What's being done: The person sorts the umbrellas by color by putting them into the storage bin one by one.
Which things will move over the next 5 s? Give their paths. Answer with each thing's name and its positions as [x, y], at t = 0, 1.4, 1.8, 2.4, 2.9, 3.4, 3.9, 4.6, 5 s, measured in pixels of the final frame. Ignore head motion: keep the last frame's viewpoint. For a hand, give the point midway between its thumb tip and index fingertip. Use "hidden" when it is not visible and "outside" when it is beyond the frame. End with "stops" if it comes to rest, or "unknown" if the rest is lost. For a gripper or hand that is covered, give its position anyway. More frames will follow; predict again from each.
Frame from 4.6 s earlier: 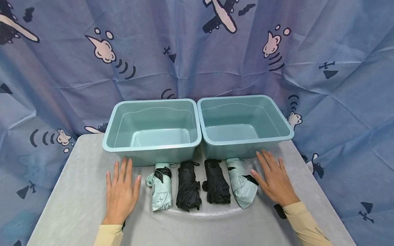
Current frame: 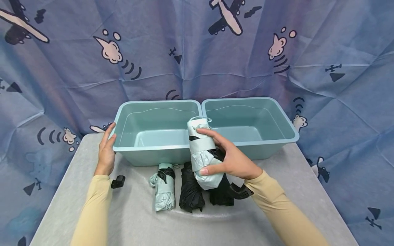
light blue folded umbrella: [204, 153] [141, 123] [135, 125] [129, 128] [132, 131] [133, 134] [138, 137] stops
right hand: [206, 150] [143, 115] [136, 117] [130, 121] [130, 124] [131, 125] [132, 125] [136, 120] [139, 118]

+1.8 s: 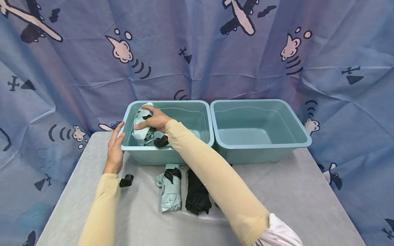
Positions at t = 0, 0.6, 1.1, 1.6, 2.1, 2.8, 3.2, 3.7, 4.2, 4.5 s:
light blue folded umbrella: [143, 124] [138, 128] [140, 131] [142, 134] [147, 137] stops
right hand: [145, 117] [139, 120] [139, 124] [140, 124] [141, 125] [145, 120] [148, 118] [163, 131] [194, 148] [211, 157]

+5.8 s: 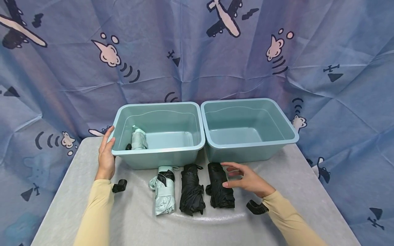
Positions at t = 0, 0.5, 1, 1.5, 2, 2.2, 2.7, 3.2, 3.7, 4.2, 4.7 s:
black folded umbrella: [220, 186] [220, 186] [216, 185] [218, 184] [224, 185] [228, 185] [234, 165] [234, 133] [228, 118] [219, 124] [216, 127]
right hand: [228, 174] [223, 180] [216, 181] [218, 181] [225, 182] [228, 181] [234, 163] [235, 129] [227, 113] [217, 120] [214, 123]

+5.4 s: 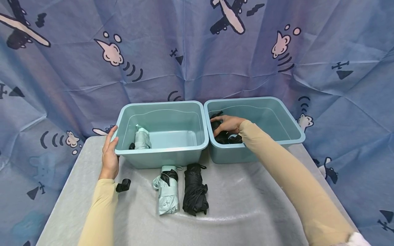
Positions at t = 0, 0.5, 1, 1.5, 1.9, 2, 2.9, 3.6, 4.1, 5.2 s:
right hand: [217, 129] [218, 128] [219, 128] [224, 121] [227, 119] [227, 119] [218, 167] [202, 182] [192, 183] [193, 184]

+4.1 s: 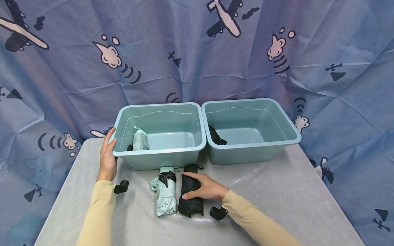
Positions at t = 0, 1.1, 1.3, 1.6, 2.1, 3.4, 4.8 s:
black folded umbrella: [191, 191] [192, 189] [194, 189] [199, 187] [214, 163] [233, 117] [227, 129]
right hand: [190, 183] [191, 184] [193, 185] [198, 182] [215, 158] [234, 112] [226, 131]

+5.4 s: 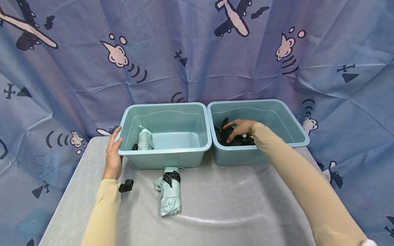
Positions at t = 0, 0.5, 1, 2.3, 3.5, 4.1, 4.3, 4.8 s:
right hand: [231, 135] [232, 135] [233, 136] [232, 128] [197, 180] [180, 183] [175, 184] [170, 188]

